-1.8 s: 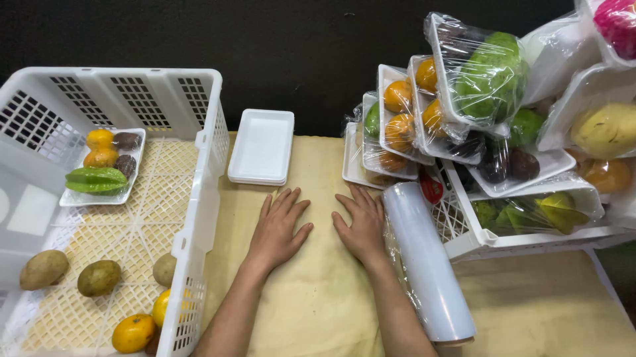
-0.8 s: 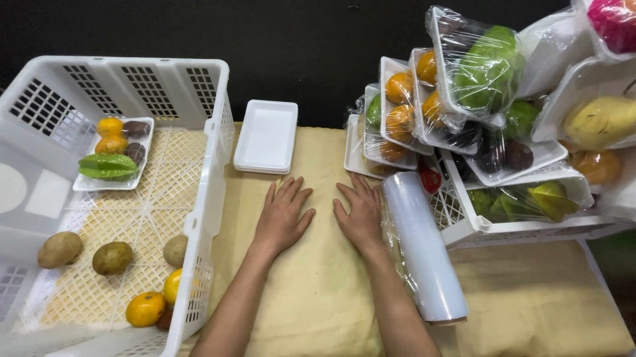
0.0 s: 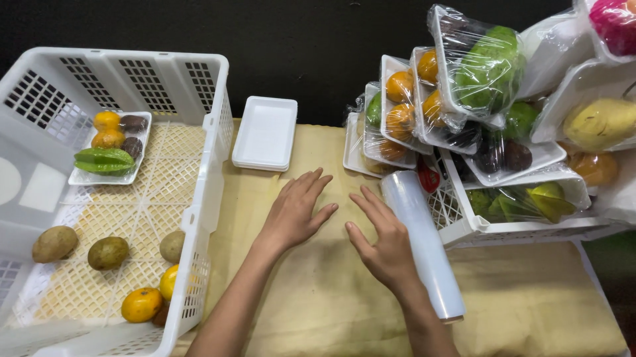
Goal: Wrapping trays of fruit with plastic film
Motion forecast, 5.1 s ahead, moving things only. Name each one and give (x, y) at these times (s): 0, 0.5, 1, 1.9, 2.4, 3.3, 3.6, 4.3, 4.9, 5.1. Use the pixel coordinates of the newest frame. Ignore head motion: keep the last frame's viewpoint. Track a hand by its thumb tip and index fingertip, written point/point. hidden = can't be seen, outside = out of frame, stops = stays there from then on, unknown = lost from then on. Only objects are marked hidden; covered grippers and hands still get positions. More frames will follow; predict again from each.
wrapped tray with green mango and dark fruits: (480, 67) (480, 67) (480, 67) (481, 61) (484, 51) (352, 102) (330, 146) (314, 190) (325, 200) (327, 205)
left hand: (333, 209)/(331, 178) (383, 133)/(353, 88) (449, 78)/(420, 43) (480, 83)/(444, 44) (481, 75)/(448, 28) (279, 128)/(291, 102) (255, 152)/(278, 133) (267, 212)/(275, 197) (294, 226)/(255, 207) (288, 183)/(283, 166)
right hand: (349, 224)/(349, 195) (454, 165)/(486, 123) (509, 92)/(537, 76) (505, 82)/(526, 65) (512, 76)/(531, 57) (400, 150)/(444, 107) (414, 144)/(402, 120) (353, 170)/(349, 165) (327, 189)/(331, 164) (329, 204)/(323, 162)

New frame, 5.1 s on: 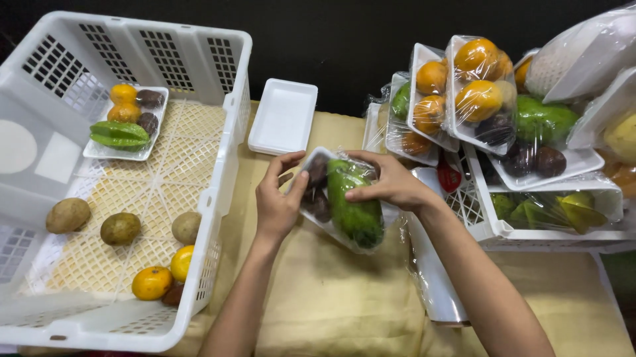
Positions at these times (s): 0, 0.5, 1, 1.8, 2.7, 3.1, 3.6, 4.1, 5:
wrapped tray with green mango and dark fruits: (343, 198) (347, 208) (349, 215) (352, 213) (351, 215) (350, 218) (351, 217) (350, 216) (354, 213)
left hand: (305, 173)/(302, 155) (326, 182)/(330, 170) (327, 170)/(326, 172) (341, 182)/(337, 153) (331, 163)/(333, 169) (336, 178)/(332, 180) (336, 175)/(334, 182) (330, 172)/(329, 178) (328, 174)/(329, 179)
right hand: (347, 198)/(343, 154) (344, 219)/(337, 168) (360, 192)/(356, 189) (375, 189)/(373, 184) (373, 183)/(372, 178) (374, 187)/(371, 187) (379, 196)/(379, 194) (380, 186)/(377, 180) (382, 190)/(387, 189)

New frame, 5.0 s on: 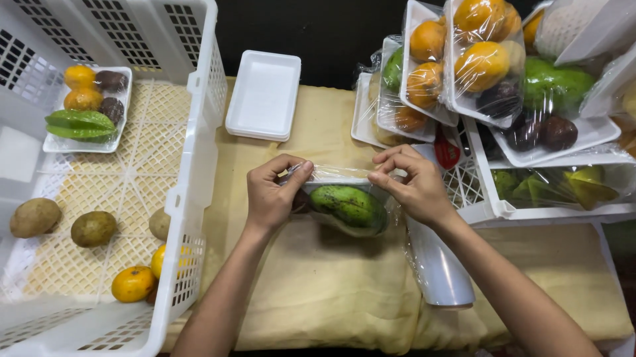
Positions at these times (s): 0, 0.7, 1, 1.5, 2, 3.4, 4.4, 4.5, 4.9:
wrapped tray with green mango and dark fruits: (341, 203) (338, 208) (337, 207) (334, 205) (339, 204) (347, 170) (341, 179) stops
left hand: (309, 162)/(311, 168) (304, 173)/(305, 173) (300, 178)/(306, 163) (299, 178)/(308, 160) (316, 160)/(327, 158) (332, 196)/(320, 161) (320, 134)/(326, 131) (320, 136)/(330, 134) (313, 138)/(326, 139)
right hand: (371, 175)/(377, 174) (370, 173)/(381, 184) (367, 183)/(377, 154) (371, 174)/(362, 154) (371, 174)/(360, 156) (393, 136)/(376, 129) (371, 141)/(368, 147) (370, 142)/(367, 144) (366, 131)/(367, 139)

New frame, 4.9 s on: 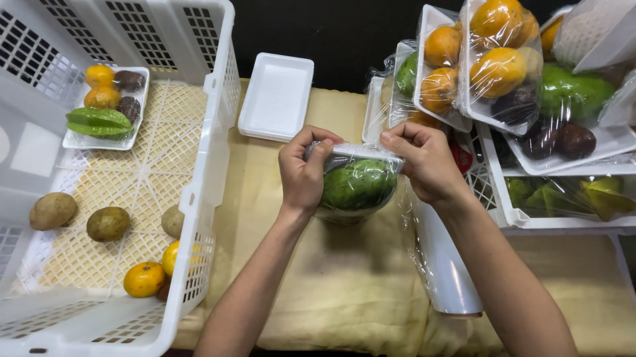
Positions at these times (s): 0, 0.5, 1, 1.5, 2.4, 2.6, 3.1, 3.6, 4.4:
wrapped tray with green mango and dark fruits: (354, 181) (353, 182) (352, 180) (352, 175) (362, 163) (348, 192) (343, 207) (342, 212) (347, 206)
left hand: (327, 140)/(340, 141) (333, 131)/(355, 135) (338, 130)/(351, 134) (300, 120)/(348, 132) (294, 177)/(324, 158) (297, 192)/(343, 175) (282, 154)/(298, 177) (279, 156)/(297, 178) (299, 166)/(325, 157)
right hand: (380, 134)/(380, 142) (378, 156)/(364, 135) (393, 131)/(388, 124) (369, 186)/(384, 131) (410, 116)/(396, 93) (388, 131)/(370, 122) (370, 149)/(356, 139) (381, 151)/(355, 140) (375, 138)/(364, 157)

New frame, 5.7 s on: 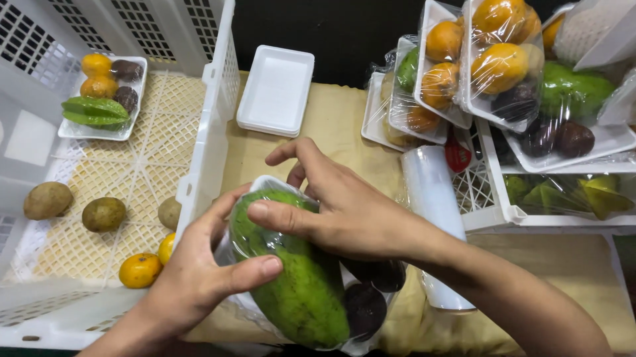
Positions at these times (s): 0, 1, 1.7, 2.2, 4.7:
wrapped tray with green mango and dark fruits: (313, 270) hidden (165, 78) (165, 83) (163, 92)
tray with starfruit, oranges and dark fruits: (103, 97) (103, 97) (103, 97) (103, 97) (91, 99)
right hand: (261, 208)/(269, 168) (449, 137)/(416, 120) (443, 144)/(419, 137) (431, 153)/(417, 142) (426, 162)/(414, 152)

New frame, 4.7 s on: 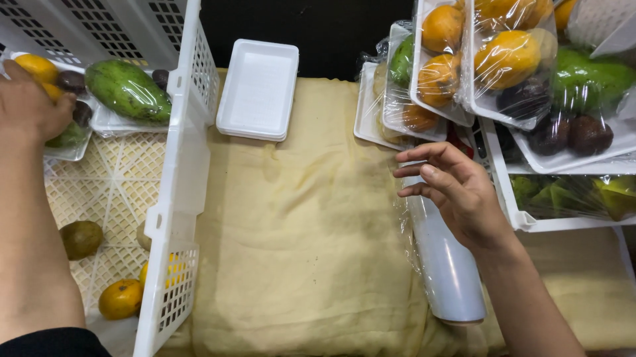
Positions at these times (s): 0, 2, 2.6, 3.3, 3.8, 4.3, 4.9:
wrapped tray with three oranges, a brown fruit and a dark fruit: (510, 55) (510, 55) (524, 47) (390, 151) (332, 238) (327, 247) (326, 250)
left hand: (71, 93)/(4, 62) outside outside (308, 160)/(296, 145) (277, 291)/(261, 252) (307, 222)/(305, 213) (364, 196)/(367, 205)
right hand: (424, 172)/(412, 158) (517, 134)/(485, 120) (515, 109)/(484, 118) (438, 211)/(434, 194) (394, 223)/(366, 216) (383, 227)/(358, 232) (386, 232)/(375, 213)

